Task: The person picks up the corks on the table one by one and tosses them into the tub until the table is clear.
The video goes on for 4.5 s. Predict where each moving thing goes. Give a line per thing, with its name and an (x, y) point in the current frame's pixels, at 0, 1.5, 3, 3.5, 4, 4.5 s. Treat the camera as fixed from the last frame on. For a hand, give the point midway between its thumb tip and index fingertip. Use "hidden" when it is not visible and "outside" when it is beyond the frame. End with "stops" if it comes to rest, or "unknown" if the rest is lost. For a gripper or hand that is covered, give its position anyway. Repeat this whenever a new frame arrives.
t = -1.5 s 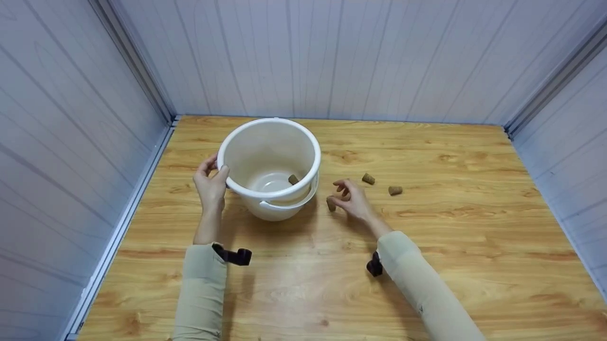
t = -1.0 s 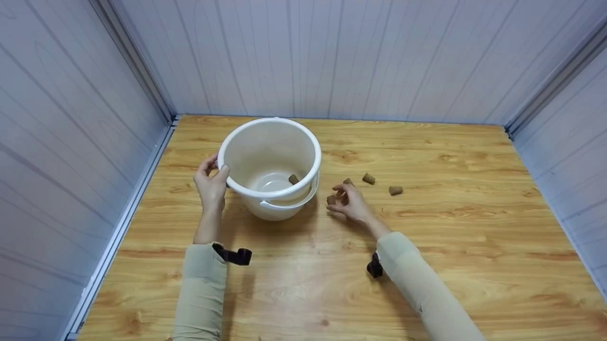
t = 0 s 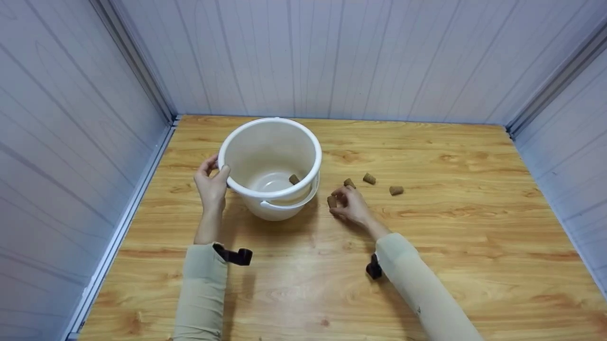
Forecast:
brown cork: (332, 202) (334, 188) (323, 173) (311, 161) (301, 152) (293, 145)
right hand: (328, 201) (330, 187) (319, 173) (308, 162) (297, 152) (290, 145)

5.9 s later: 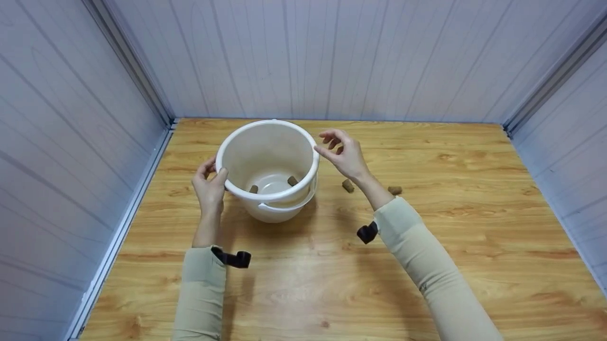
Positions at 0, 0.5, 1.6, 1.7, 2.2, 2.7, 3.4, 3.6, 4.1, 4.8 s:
right hand: (315, 141) (339, 145) (379, 160) (382, 162) (391, 175) (393, 183) stops

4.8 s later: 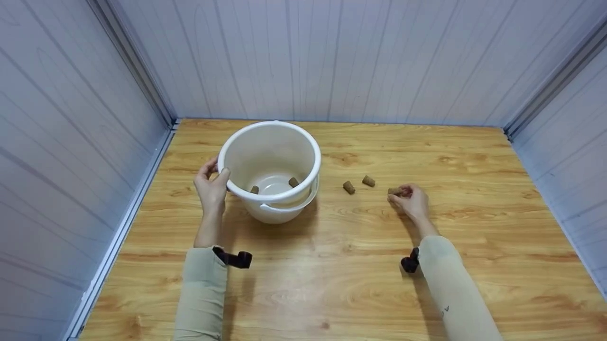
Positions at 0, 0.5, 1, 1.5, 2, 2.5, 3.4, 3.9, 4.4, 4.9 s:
brown cork: (395, 191) (390, 187) (381, 181) (370, 172) (356, 166) (338, 157) (304, 151) (291, 150) (266, 180) (266, 180)
right hand: (392, 190) (387, 187) (379, 181) (367, 173) (353, 166) (335, 157) (301, 151) (289, 152) (292, 149) (307, 145)

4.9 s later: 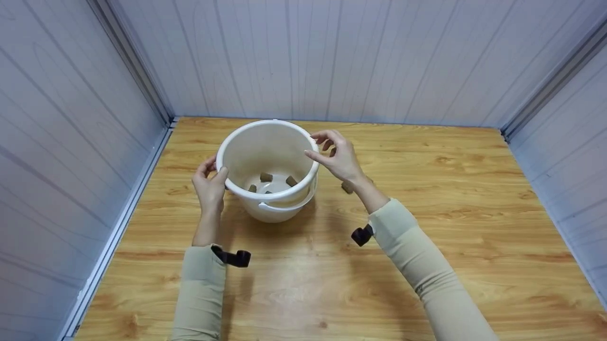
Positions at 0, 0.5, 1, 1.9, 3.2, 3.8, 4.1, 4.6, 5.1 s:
brown cork: (346, 188) (346, 188) (346, 188) (346, 188) (346, 186) (347, 187) (346, 186) (348, 183) (346, 174)
right hand: (306, 143) (325, 145) (333, 153) (342, 174) (345, 187) (346, 189) (347, 188) (348, 185) (346, 176)

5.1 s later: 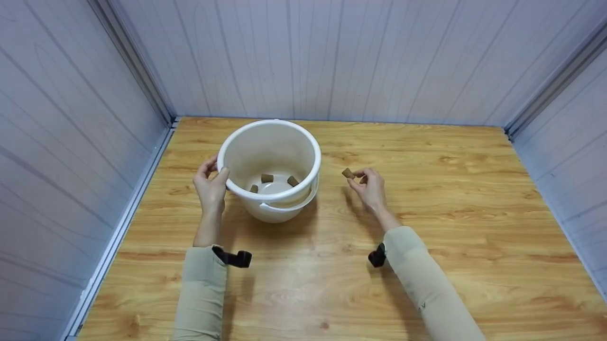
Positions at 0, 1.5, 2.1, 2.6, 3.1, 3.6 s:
brown cork: (348, 174) (324, 160) (303, 155) (280, 185) stops
right hand: (348, 176) (324, 161) (304, 156) (291, 153) (298, 149) (317, 143)

